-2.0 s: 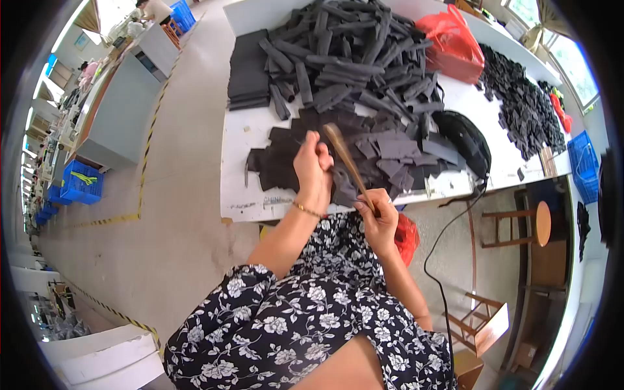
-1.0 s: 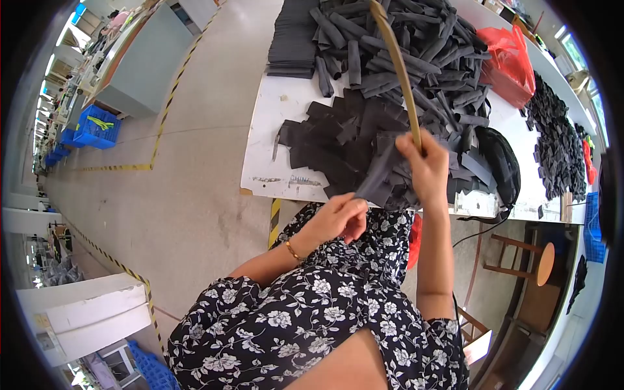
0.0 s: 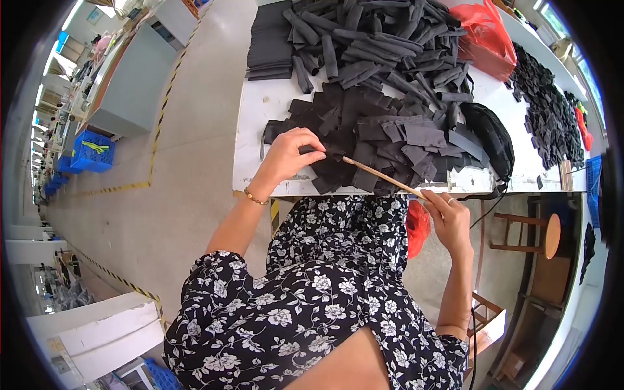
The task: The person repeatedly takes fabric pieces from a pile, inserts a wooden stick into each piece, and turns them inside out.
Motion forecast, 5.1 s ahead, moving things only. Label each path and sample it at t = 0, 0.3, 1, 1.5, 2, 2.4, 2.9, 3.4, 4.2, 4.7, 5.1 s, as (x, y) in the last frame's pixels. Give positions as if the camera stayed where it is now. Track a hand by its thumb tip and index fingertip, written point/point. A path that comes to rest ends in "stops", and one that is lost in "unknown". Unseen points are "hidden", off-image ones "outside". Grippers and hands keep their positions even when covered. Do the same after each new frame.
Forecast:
wooden stick: (387, 178) (376, 181) (341, 184) (381, 181) (435, 100) (520, 93) (351, 37) (410, 121) (372, 152) (368, 157) (350, 133)
dark grey fabric sleeve: (324, 153) (355, 170) (322, 141) (349, 149) (397, 158) (461, 144) (370, 52) (332, 85) stops
dark grey fabric sleeve: hidden hidden hidden hidden hidden hidden hidden (310, 108) (313, 116) (335, 124) (342, 142)
left hand: (321, 157)/(319, 150) (357, 179)/(355, 172) (323, 123)/(333, 131) (315, 101)/(330, 111) (396, 164)/(391, 177) (377, 217)/(373, 232) (320, 157)/(320, 150) (321, 118)/(320, 112) (316, 106)/(323, 104) (344, 122)/(349, 119) (355, 151)/(359, 145)
right hand: (427, 204)/(426, 192) (394, 193)/(390, 177) (356, 218)/(352, 221) (389, 219)/(399, 212) (411, 151)/(410, 161) (496, 123)/(488, 134) (389, 70)/(402, 49) (412, 169)/(402, 172) (400, 199)/(394, 191) (395, 194)/(394, 186) (368, 181)/(367, 176)

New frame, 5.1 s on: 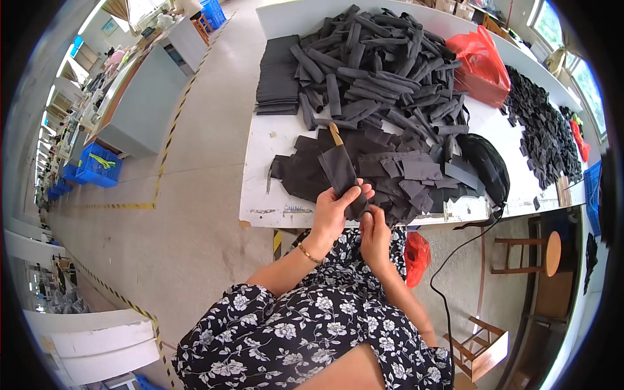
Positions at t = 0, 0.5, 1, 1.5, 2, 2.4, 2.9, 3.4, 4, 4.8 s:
wooden stick: (351, 171) (346, 211) (403, 187) (488, 139) (402, 38) (371, 133) (369, 171) (330, 174) (350, 237) (418, 141)
dark grey fabric sleeve: (343, 178) (331, 169) (358, 190) (411, 187) (425, 71) hidden hidden hidden hidden hidden
dark grey fabric sleeve: hidden hidden hidden hidden hidden (320, 164) (310, 156) (329, 181) (322, 187) (383, 174)
left hand: (356, 187)/(359, 182) (338, 157)/(344, 165) (315, 135)/(326, 145) (394, 203)/(385, 220) (337, 195)/(337, 195) (318, 164)/(314, 162) (313, 162)/(311, 160) (308, 168)/(304, 144) (306, 144)/(321, 148) (375, 161)/(377, 156)
right hand: (367, 214)/(366, 210) (357, 250)/(357, 256) (371, 215)/(381, 204) (438, 162)/(434, 174) (400, 65)/(425, 48) (401, 165)/(406, 155) (413, 188)/(411, 177) (361, 203)/(354, 194) (372, 280)/(369, 290) (390, 188)/(391, 188)

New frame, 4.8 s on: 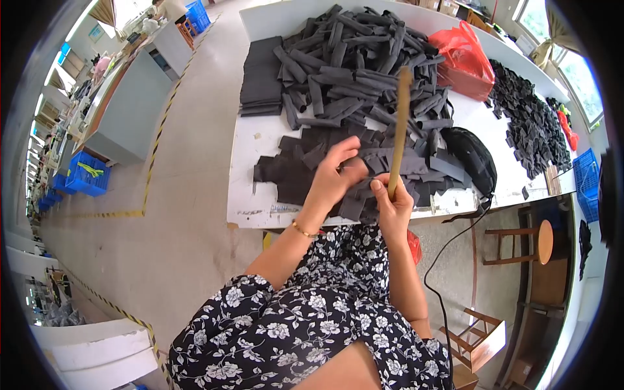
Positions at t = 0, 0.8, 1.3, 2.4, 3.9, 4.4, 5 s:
wooden stick: (401, 135) (369, 141) (352, 145) (314, 176) (417, 113) (472, 85) (368, 181)
dark grey fabric sleeve: (367, 170) (415, 45) hidden hidden hidden hidden hidden
dark grey fabric sleeve: hidden hidden hidden (312, 176) (377, 177) (455, 150) hidden
left hand: (358, 157)/(360, 152) (342, 204)/(344, 211) (321, 197)/(319, 190) (314, 177)/(326, 177) (367, 188)/(366, 202) (325, 203)/(329, 210) (311, 177)/(310, 175)
right hand: (374, 182)/(375, 183) (429, 40)/(432, 30) (387, 176)/(388, 170) (341, 211)/(342, 210) (389, 166)/(388, 175) (466, 125)/(471, 139) (406, 198)/(403, 190)

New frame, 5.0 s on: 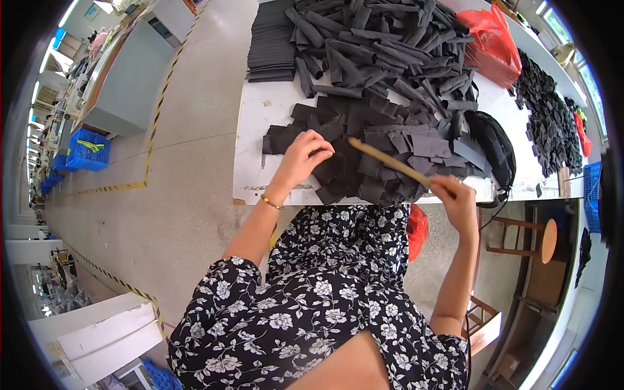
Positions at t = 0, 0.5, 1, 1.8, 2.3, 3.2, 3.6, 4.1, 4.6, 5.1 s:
wooden stick: (393, 164) (400, 179) (353, 158) (347, 203) (407, 194) (408, 123) (406, 94) (429, 186) (380, 206) (357, 170)
dark grey fabric sleeve: (330, 146) (335, 152) (349, 158) (326, 150) (361, 167) (451, 10) hidden hidden hidden hidden
dark grey fabric sleeve: hidden hidden hidden hidden hidden hidden hidden (368, 165) (332, 145) (351, 163)
left hand: (329, 154)/(328, 151) (336, 158)/(335, 154) (381, 181)/(381, 176) (321, 126)/(333, 134) (316, 113)/(329, 120) (363, 184)/(365, 190) (359, 167)/(360, 161) (365, 158)/(358, 158) (343, 143)/(339, 149) (354, 161)/(364, 159)
right hand: (433, 187)/(431, 178) (440, 202)/(439, 194) (385, 193)/(385, 180) (365, 246)/(365, 251) (393, 230)/(402, 224) (448, 13)/(467, 14) (427, 144)/(426, 136) (435, 230)/(433, 223) (405, 249)/(406, 240) (380, 216)/(374, 208)

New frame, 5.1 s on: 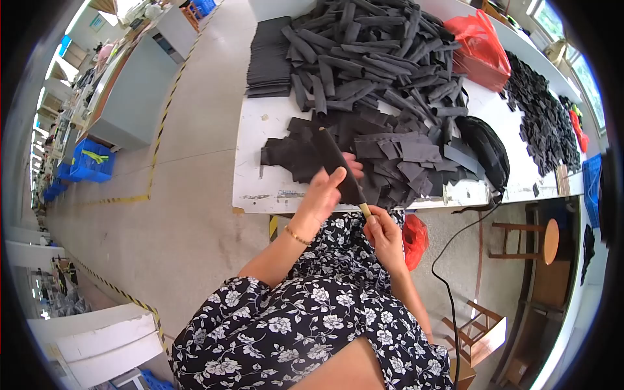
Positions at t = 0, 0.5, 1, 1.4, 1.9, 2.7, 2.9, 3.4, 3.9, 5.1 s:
wooden stick: (347, 175) (350, 199) (422, 203) (383, 127) (502, 104) (491, 158) (476, 178) (450, 187) (392, 146) (456, 127)
dark grey fabric sleeve: (339, 168) (340, 168) (330, 156) (373, 171) (426, 147) hidden hidden hidden hidden hidden
dark grey fabric sleeve: hidden hidden hidden hidden hidden hidden (428, 150) (426, 165) (394, 153) (411, 168)
left hand: (341, 165)/(352, 164) (345, 151)/(355, 160) (286, 107)/(305, 119) (366, 151)/(369, 155) (376, 227)/(370, 241) (433, 149)/(429, 144) (433, 143)/(433, 140) (429, 158)/(431, 155) (398, 147)/(405, 152) (402, 130)/(404, 134)
right hand: (370, 218)/(365, 212) (358, 231)/(354, 234) (395, 255)/(398, 247) (381, 177)/(383, 178) (461, 120)/(451, 123) (490, 197)/(487, 192) (492, 217)/(491, 211) (472, 214)/(471, 205) (404, 194)/(403, 186) (424, 170)/(422, 171)

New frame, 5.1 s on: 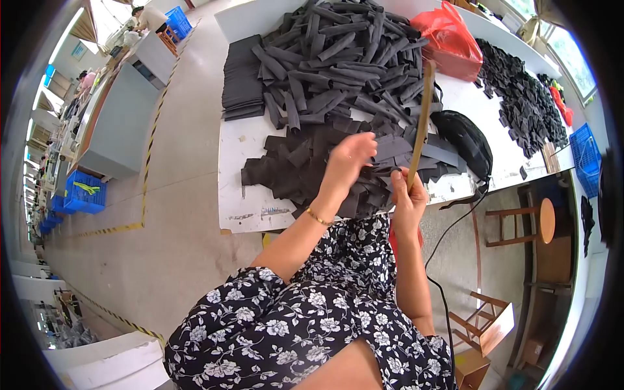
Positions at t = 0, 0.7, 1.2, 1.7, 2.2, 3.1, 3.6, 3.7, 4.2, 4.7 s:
wooden stick: (423, 125) (514, 94) (446, 111) (433, 116) (429, 92) (450, 182) (430, 185) (422, 185) (360, 158) (355, 221)
dark grey fabric sleeve: (382, 173) (441, 157) (396, 175) (394, 175) (396, 149) hidden hidden hidden hidden hidden
dark grey fabric sleeve: hidden hidden hidden hidden hidden (404, 148) (384, 153) (387, 159) (361, 165) (339, 178)
left hand: (368, 136)/(372, 139) (378, 188)/(385, 200) (391, 149)/(392, 144) (389, 150)/(393, 158) (388, 180)/(392, 191) (401, 147)/(401, 144) (379, 151)/(380, 147) (381, 156)/(382, 152) (365, 151)/(377, 150) (337, 130)/(348, 138)
right hand: (396, 173)/(394, 173) (478, 137)/(469, 139) (416, 159)/(416, 165) (402, 167)/(408, 159) (422, 137)/(423, 136) (459, 218)/(463, 212) (462, 215)/(465, 207) (452, 216)/(457, 207) (380, 204)/(377, 202) (367, 261)/(361, 265)

